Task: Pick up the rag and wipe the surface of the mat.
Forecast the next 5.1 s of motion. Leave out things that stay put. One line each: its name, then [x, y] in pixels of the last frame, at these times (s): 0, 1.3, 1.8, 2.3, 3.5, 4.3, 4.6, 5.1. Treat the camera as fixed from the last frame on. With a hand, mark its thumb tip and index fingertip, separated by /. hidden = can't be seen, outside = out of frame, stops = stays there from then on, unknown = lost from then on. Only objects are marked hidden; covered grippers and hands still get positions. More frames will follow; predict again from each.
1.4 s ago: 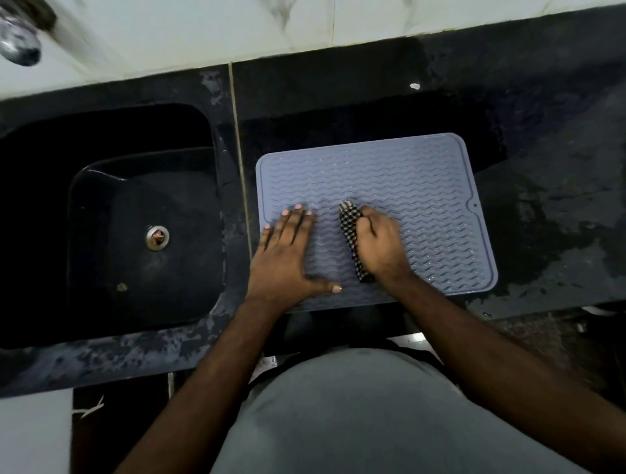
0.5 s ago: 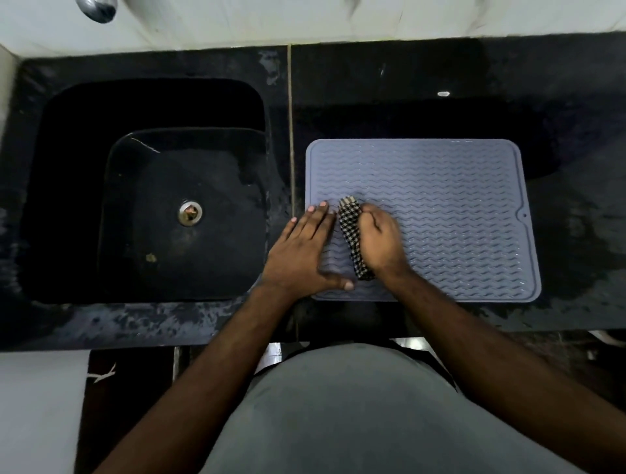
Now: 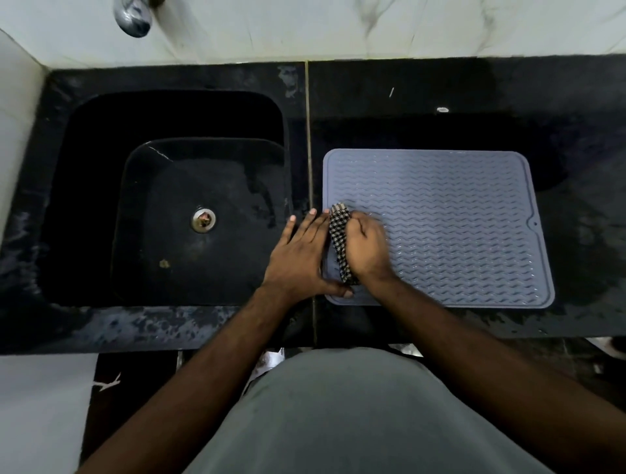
black and beige checkered rag: [340, 240] [354, 226] [347, 226] [339, 242] [340, 226] [353, 248] [365, 243] [356, 250]
left hand: [355, 291]/[327, 213] [356, 292]/[315, 199] [355, 291]/[319, 203] [351, 291]/[320, 206] [357, 293]/[315, 199] [366, 287]/[324, 191] [364, 249]/[355, 222] [347, 233]/[340, 215]
right hand: [353, 219]/[340, 227] [358, 224]/[369, 214] [339, 244]/[344, 209] [338, 272]/[329, 254] [340, 243]/[329, 225] [351, 232]/[355, 221] [371, 236]/[375, 222] [351, 250]/[369, 227]

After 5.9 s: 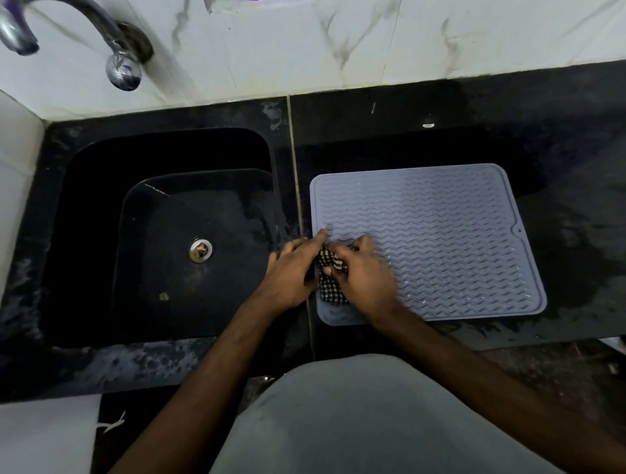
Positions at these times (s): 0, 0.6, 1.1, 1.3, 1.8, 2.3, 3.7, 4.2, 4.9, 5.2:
black and beige checkered rag: [334, 272] [341, 275] [389, 267] [389, 270] [437, 262] [445, 260] [533, 236] [400, 251] [476, 249] [472, 249]
left hand: [319, 280]/[324, 224] [331, 319]/[325, 228] [338, 318]/[328, 231] [397, 306]/[381, 222] [409, 310]/[382, 221] [470, 292]/[453, 207] [451, 281]/[417, 211] [431, 285]/[367, 214] [424, 291]/[377, 210] [497, 289]/[466, 206]
right hand: [325, 270]/[328, 244] [339, 262]/[329, 256] [401, 257]/[382, 241] [400, 266]/[390, 254] [447, 260]/[435, 241] [455, 264]/[451, 258] [540, 238]/[537, 209] [415, 261]/[399, 222] [495, 258]/[462, 241] [473, 272]/[461, 248]

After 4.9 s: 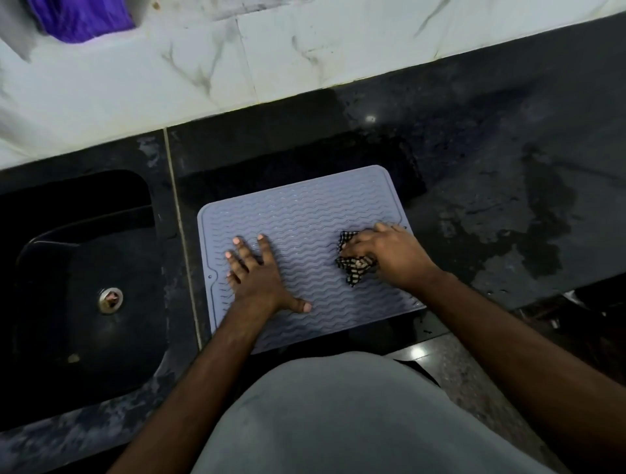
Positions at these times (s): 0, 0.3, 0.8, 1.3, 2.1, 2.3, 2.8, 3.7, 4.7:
black and beige checkered rag: [356, 257] [354, 258] [399, 244] [396, 260] [382, 258] [355, 267] [346, 269] [276, 289] [242, 300]
left hand: [312, 309]/[259, 235] [374, 296]/[339, 217] [373, 296]/[335, 219] [374, 296]/[338, 221] [364, 313]/[342, 239] [357, 304]/[341, 239] [339, 324]/[305, 252] [286, 318]/[261, 260] [237, 346]/[214, 278]
right hand: [375, 263]/[342, 252] [358, 280]/[343, 258] [412, 249]/[403, 239] [403, 276]/[400, 250] [386, 280]/[388, 260] [356, 290]/[360, 267] [347, 285]/[358, 265] [276, 308]/[286, 287] [247, 316]/[253, 295]

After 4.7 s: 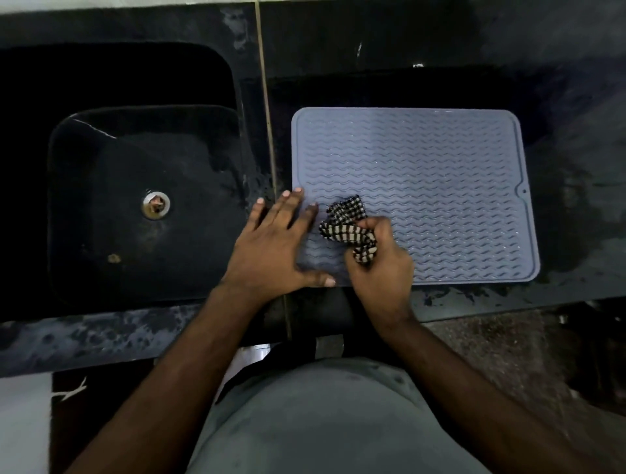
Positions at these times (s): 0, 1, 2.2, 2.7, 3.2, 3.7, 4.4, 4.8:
black and beige checkered rag: [348, 228] [330, 238] [314, 251] [329, 249] [367, 253] [381, 259] [443, 254] [462, 255]
left hand: [336, 277]/[311, 198] [317, 294]/[296, 196] [317, 293]/[296, 191] [339, 284]/[307, 180] [340, 264]/[323, 184] [362, 292]/[380, 198] [452, 275]/[439, 188] [456, 288]/[467, 201]
right hand: [350, 247]/[362, 225] [330, 237]/[342, 224] [306, 252]/[323, 236] [345, 250]/[343, 234] [384, 254]/[376, 227] [391, 265]/[380, 249] [452, 256]/[439, 228] [461, 260]/[456, 237]

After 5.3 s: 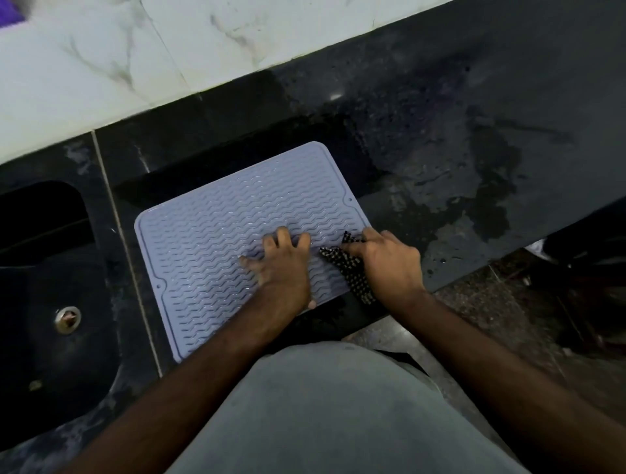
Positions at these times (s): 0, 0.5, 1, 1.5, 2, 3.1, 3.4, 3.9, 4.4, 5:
black and beige checkered rag: [350, 265] [376, 260] [346, 205] [349, 245] [347, 261] [244, 295] [244, 296] [203, 313] [161, 336] [190, 292]
left hand: [311, 310]/[301, 242] [318, 305]/[304, 237] [352, 274]/[326, 211] [351, 276]/[328, 211] [344, 284]/[323, 217] [246, 326]/[225, 266] [238, 340]/[206, 272] [207, 349]/[176, 287] [173, 352]/[151, 299] [163, 319]/[144, 278]
right hand: [352, 256]/[338, 245] [392, 248]/[383, 244] [362, 210]/[359, 166] [359, 260]/[357, 232] [363, 276]/[356, 252] [249, 301]/[255, 289] [242, 307]/[253, 293] [210, 321]/[213, 308] [170, 344]/[170, 326] [162, 291]/[189, 270]

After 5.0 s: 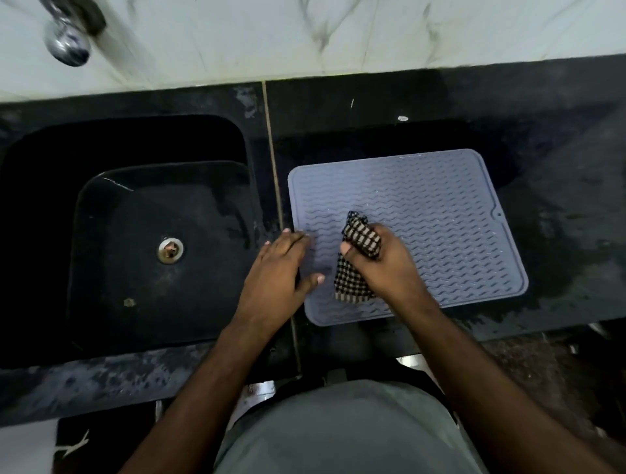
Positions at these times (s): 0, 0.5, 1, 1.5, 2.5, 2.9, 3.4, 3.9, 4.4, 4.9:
black and beige checkered rag: [357, 254] [340, 235] [351, 224] [424, 220] [489, 215] [547, 181] [491, 200] [515, 232] [497, 252] [503, 253]
left hand: [322, 273]/[310, 228] [338, 242]/[323, 209] [369, 234]/[326, 208] [392, 250]/[328, 213] [439, 270]/[434, 187] [446, 272]/[436, 188] [474, 267]/[455, 190] [475, 269]/[454, 192] [474, 264]/[453, 198] [458, 282]/[447, 222]
right hand: [339, 245]/[353, 233] [339, 232]/[349, 207] [366, 231]/[350, 204] [442, 220]/[426, 191] [501, 214]/[491, 190] [569, 189]/[580, 143] [497, 211]/[480, 201] [511, 247]/[502, 235] [514, 274]/[506, 253] [493, 272]/[493, 249]

